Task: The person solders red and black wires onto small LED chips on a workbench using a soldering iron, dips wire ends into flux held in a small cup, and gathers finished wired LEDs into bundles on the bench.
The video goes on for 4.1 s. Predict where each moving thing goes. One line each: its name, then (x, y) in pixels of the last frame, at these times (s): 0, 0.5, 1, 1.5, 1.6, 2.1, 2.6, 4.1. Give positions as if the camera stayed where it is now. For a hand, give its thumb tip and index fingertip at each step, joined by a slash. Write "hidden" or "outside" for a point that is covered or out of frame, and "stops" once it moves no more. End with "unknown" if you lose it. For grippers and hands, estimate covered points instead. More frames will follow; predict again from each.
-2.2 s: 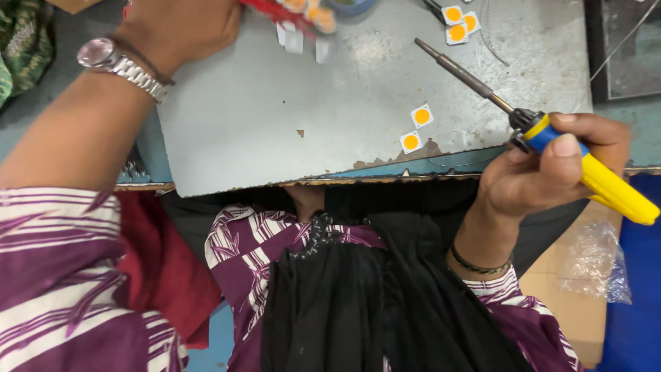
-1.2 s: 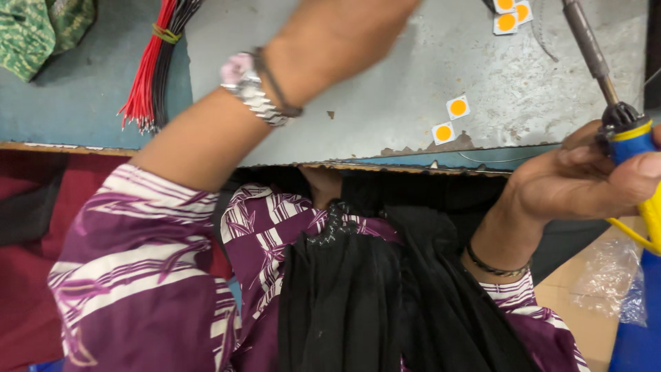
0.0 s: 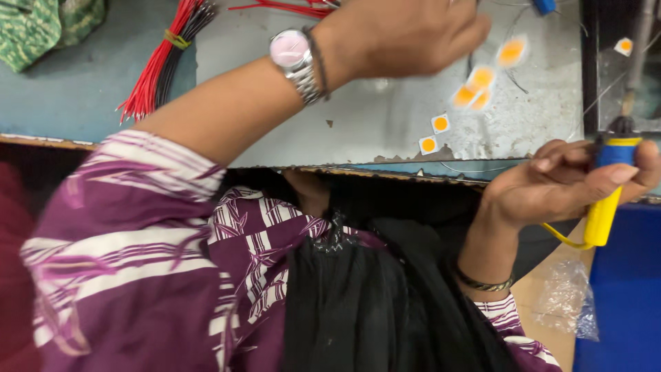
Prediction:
yellow and blue soldering iron: (620, 143) (631, 156) hidden hidden hidden outside hidden hidden
bunch of LED chips with black wires: (477, 68) (383, 94) (372, 103) stops
banded bundle of red and black wires: (170, 57) (170, 57) (170, 57) (170, 57) (202, 28) (131, 170) (277, 174) (292, 219)
left hand: (452, 32)/(448, 22) (349, 90)/(381, 84) (155, 85)/(140, 75) (187, 68)/(157, 39) (193, 74)/(172, 54) (164, 167)/(159, 157) (267, 184)/(279, 172) (293, 221)/(306, 207)
right hand: (629, 179)/(635, 149) (636, 183)/(607, 166) (633, 186)/(588, 167) outside outside outside (641, 176)/(620, 171) (311, 214)/(303, 206)

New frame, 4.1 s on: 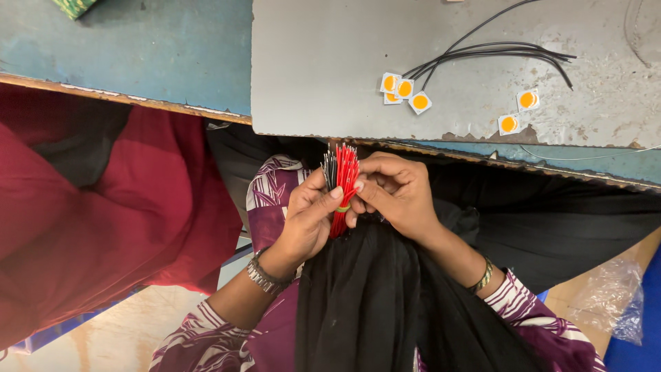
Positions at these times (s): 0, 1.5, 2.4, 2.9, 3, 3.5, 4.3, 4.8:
banded bundle of red and black wires: (342, 188) (323, 187) (319, 181) (329, 215) (309, 211) (202, 58) stops
small bunch of red wires: hidden (354, 175) (350, 177) (435, 206) (564, 224) (515, 222) (549, 239) (533, 235)
left hand: (338, 189)/(352, 175) (338, 182)/(342, 182) (329, 177)/(334, 179) (342, 225)/(340, 224) (323, 222)/(319, 209) (494, 235)/(493, 206) (560, 254)/(566, 243) (553, 250)/(559, 239)
right hand: (358, 183)/(351, 174) (355, 180)/(348, 169) (354, 174)/(348, 176) (520, 191)/(518, 195) (632, 209)/(627, 213) (547, 226)/(564, 222) (620, 253)/(648, 241) (603, 243)/outside

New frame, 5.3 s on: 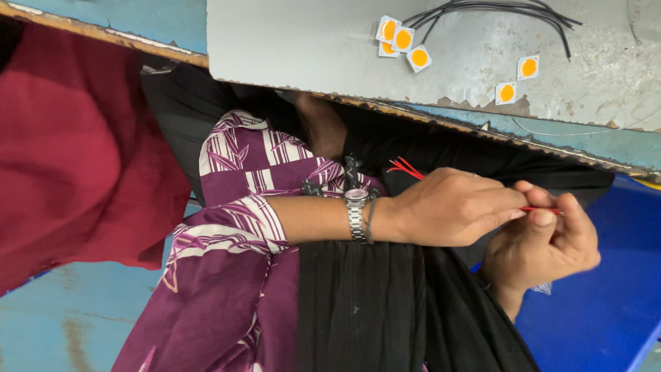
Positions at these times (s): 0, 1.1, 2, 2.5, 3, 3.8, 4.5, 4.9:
small bunch of red wires: (480, 200) (403, 175) (351, 169) (362, 164) (362, 177) (375, 190) (373, 176) (375, 177)
blue-handled wire cutters: hidden hidden outside hidden hidden (454, 231) (424, 206) (427, 204)
left hand: (515, 219)/(515, 211) (434, 176)/(435, 178) (377, 171)/(384, 161) (391, 159)/(395, 154) (395, 172)/(396, 168) (411, 187)/(410, 182) (405, 170)/(405, 166) (407, 175)/(410, 168)
right hand: (543, 212)/(568, 187) (449, 172)/(437, 159) outside unknown

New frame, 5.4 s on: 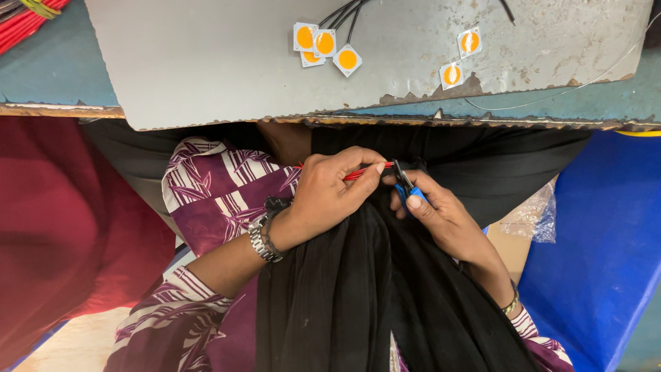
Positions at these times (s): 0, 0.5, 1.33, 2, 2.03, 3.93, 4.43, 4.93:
small bunch of red wires: (346, 177) (347, 179) (337, 186) (424, 188) (424, 188) (323, 182) (351, 182) (362, 190)
small blue flux cup: hidden hidden hidden hidden hidden hidden (604, 173) (443, 179)
left hand: (376, 168)/(379, 159) (378, 172)/(380, 165) (373, 184)/(371, 186) (453, 204)/(457, 195) (453, 203)/(457, 194) (354, 185)/(354, 179) (376, 187)/(377, 180) (386, 189)/(380, 192)
right hand: (408, 198)/(387, 182) (407, 200)/(391, 192) (473, 23)/outside (471, 205)/(472, 183) (472, 204)/(471, 183) (521, 11)/outside (548, 195)/(626, 152) (425, 193)/(497, 163)

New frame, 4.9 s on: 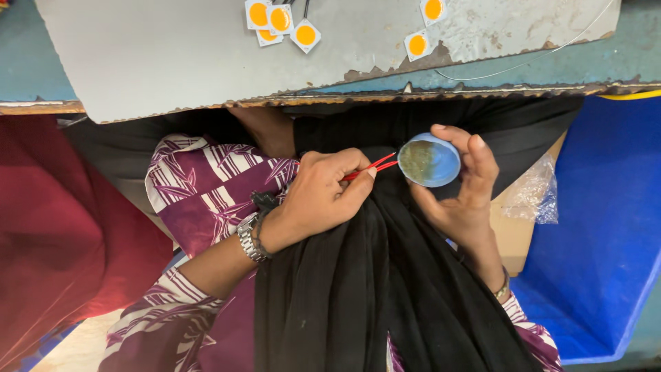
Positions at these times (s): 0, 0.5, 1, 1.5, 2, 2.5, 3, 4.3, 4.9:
small blue flux cup: (429, 160) (411, 161) (402, 164) (406, 161) (413, 155) (416, 154) (410, 155) (400, 159) (395, 163)
right hand: (413, 177)/(480, 138) (401, 171)/(477, 155) (398, 170)/(457, 169) (401, 166)/(457, 165) (405, 163)/(470, 156) (405, 165)/(479, 148) (400, 167)/(476, 145) (394, 167)/(458, 158) (390, 170)/(446, 167)

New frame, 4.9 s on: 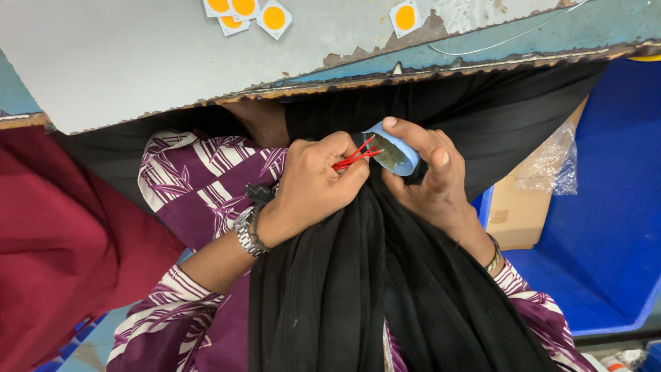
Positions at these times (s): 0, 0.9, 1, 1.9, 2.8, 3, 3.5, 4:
small bunch of red wires: (335, 165) (329, 163) (329, 163) (329, 161) (327, 160) (323, 159) (323, 148) (314, 152)
small blue flux cup: (391, 149) (398, 143) (398, 143) (413, 136) (418, 136) (412, 140) (408, 151) (411, 148)
left hand: (360, 159)/(348, 165) (359, 155)/(343, 162) (359, 155)/(342, 161) (361, 154)/(348, 160) (360, 153)/(354, 153) (357, 147)/(353, 155) (350, 135)/(348, 152) (355, 156)/(347, 149)
right hand: (389, 154)/(444, 153) (392, 154)/(468, 133) (391, 155)/(467, 132) (402, 150)/(499, 115) (400, 155)/(516, 113) (398, 158)/(507, 117) (398, 163)/(499, 142) (395, 175)/(516, 107)

